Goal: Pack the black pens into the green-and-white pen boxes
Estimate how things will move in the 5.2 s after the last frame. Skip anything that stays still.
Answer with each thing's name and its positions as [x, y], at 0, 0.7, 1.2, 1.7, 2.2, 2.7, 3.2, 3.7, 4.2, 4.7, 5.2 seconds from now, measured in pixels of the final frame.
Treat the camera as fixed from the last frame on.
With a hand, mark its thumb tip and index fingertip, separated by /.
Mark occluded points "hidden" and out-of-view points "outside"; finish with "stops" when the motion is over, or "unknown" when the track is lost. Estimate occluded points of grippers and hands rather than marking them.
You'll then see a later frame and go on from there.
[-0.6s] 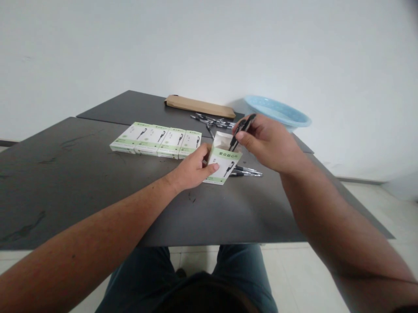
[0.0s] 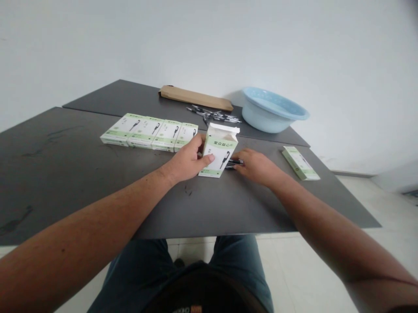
small bunch of black pens: [235, 165] [240, 158] [316, 77] [230, 128] [223, 136] hidden hidden hidden hidden hidden hidden
small bunch of black pens: [236, 160] [236, 160] [236, 160] [236, 160] [236, 160] [236, 160] [237, 159] [230, 154] [237, 148] [286, 104] [272, 97]
left hand: [214, 157]/[211, 145] [214, 157]/[212, 145] [214, 158]/[211, 147] [215, 159]/[212, 147] [216, 160]/[212, 148] [216, 160]/[213, 147] [213, 158]/[212, 146] [208, 153]/[206, 140] [207, 153]/[205, 134] [204, 151]/[211, 138] [205, 152]/[213, 130]
right hand: [236, 165]/[231, 160] [241, 161]/[241, 160] [281, 89]/[279, 86] [235, 134]/[235, 116] [225, 140]/[227, 123] [234, 132]/[227, 121] [240, 158]/[239, 158] [227, 157]/[227, 149] [235, 149]/[232, 147] [294, 97]/[285, 90] [285, 89]/[275, 84]

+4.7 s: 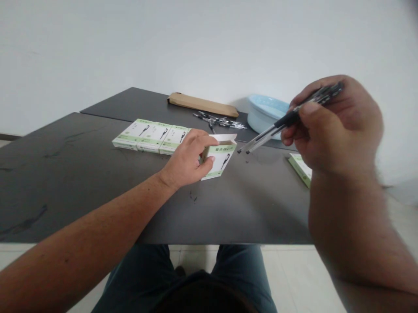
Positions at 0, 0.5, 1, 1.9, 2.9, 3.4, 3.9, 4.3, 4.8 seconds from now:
green-and-white pen box: [219, 159] [219, 158] [220, 159] [219, 162] [222, 155] [224, 154] [228, 158] [223, 157] [221, 160]
small bunch of black pens: [295, 116] [282, 109] [249, 124] [225, 147] hidden hidden hidden hidden hidden
left hand: [210, 157]/[218, 145] [212, 158]/[220, 137] [212, 159]/[221, 144] [214, 162]/[214, 140] [217, 165]/[217, 132] [220, 166]/[221, 137] [220, 169]/[224, 136] [221, 167]/[219, 150] [216, 167]/[216, 154]
right hand: [302, 108]/[293, 101] [293, 100]/[283, 95] [252, 118]/[248, 112] [227, 154]/[225, 144] [230, 164]/[239, 162] [227, 167]/[240, 155] [225, 168]/[226, 153] [223, 167]/[223, 153] [235, 141]/[234, 132]

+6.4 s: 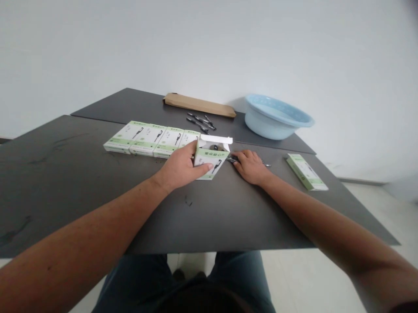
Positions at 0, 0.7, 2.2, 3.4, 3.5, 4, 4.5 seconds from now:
large bunch of black pens: [244, 162] [252, 178] [248, 179] [245, 179] [245, 180] hidden hidden
pair of black pens: hidden [245, 167] [245, 167] [245, 167] [245, 167] [243, 159] [236, 168]
right hand: [235, 162]/[232, 154] [263, 190]/[260, 174] [261, 184]/[258, 180] [255, 176]/[252, 174] [254, 174]/[252, 173] [249, 160]/[245, 155] [229, 185]/[227, 178]

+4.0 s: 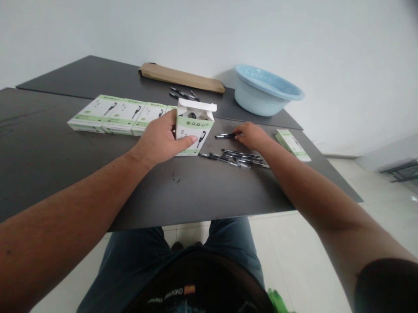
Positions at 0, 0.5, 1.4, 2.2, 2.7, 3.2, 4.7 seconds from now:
pair of black pens: [231, 136] [214, 135] stops
small bunch of black pens: [221, 158] [213, 158] [249, 129] [235, 17] [206, 97] hidden hidden
left hand: [192, 140]/[190, 121] [191, 136]/[187, 117] [191, 134]/[188, 119] [186, 130]/[192, 115] [189, 133]/[179, 116] stops
right hand: [237, 137]/[233, 133] [217, 162]/[215, 155] [244, 132]/[241, 125] [233, 38]/[231, 9] [206, 112]/[203, 104] [228, 119]/[224, 107] [235, 167]/[233, 164]

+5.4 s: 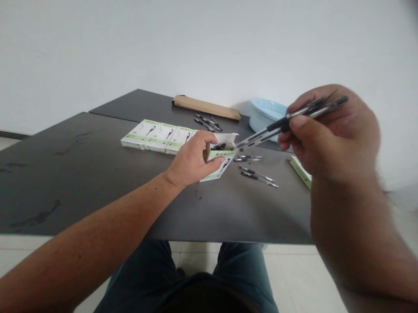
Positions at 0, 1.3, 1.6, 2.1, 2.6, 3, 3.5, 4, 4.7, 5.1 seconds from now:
small bunch of black pens: [287, 123] [225, 144] hidden hidden hidden hidden hidden hidden hidden hidden
small bunch of black pens: [257, 176] [257, 176] [257, 176] [257, 176] [253, 176] [250, 163] hidden hidden hidden [212, 149]
right hand: [286, 122]/[289, 114] [240, 151]/[230, 141] [234, 158]/[226, 144] [256, 156]/[251, 150] [251, 175]/[249, 173] [251, 166]/[250, 164] [274, 115]/[276, 109] [254, 116]/[253, 111] [234, 135]/[232, 117] [229, 153]/[222, 141]

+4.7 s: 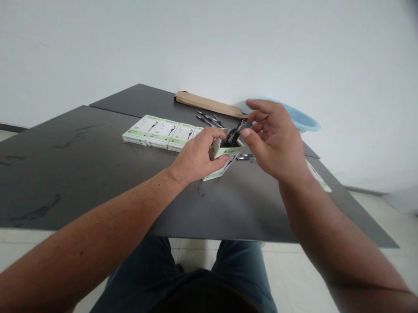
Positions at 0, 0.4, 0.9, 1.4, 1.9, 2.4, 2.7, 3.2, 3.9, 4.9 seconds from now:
small bunch of black pens: [235, 133] [228, 143] hidden hidden hidden hidden hidden hidden hidden hidden
left hand: [223, 156]/[223, 137] [222, 155]/[224, 137] [222, 154]/[224, 135] [225, 151]/[234, 135] [224, 151]/[220, 131] [227, 145]/[227, 142] [225, 145]/[231, 143] [228, 156]/[231, 147] [225, 152]/[228, 143] [225, 151]/[228, 143]
right hand: [240, 132]/[238, 114] [234, 151]/[227, 138] [239, 152]/[245, 127] [231, 162]/[232, 151] [238, 146]/[236, 139] [237, 147]/[236, 144] [239, 146]/[237, 144] [237, 152]/[237, 146] [242, 148]/[244, 145] [241, 155]/[242, 144]

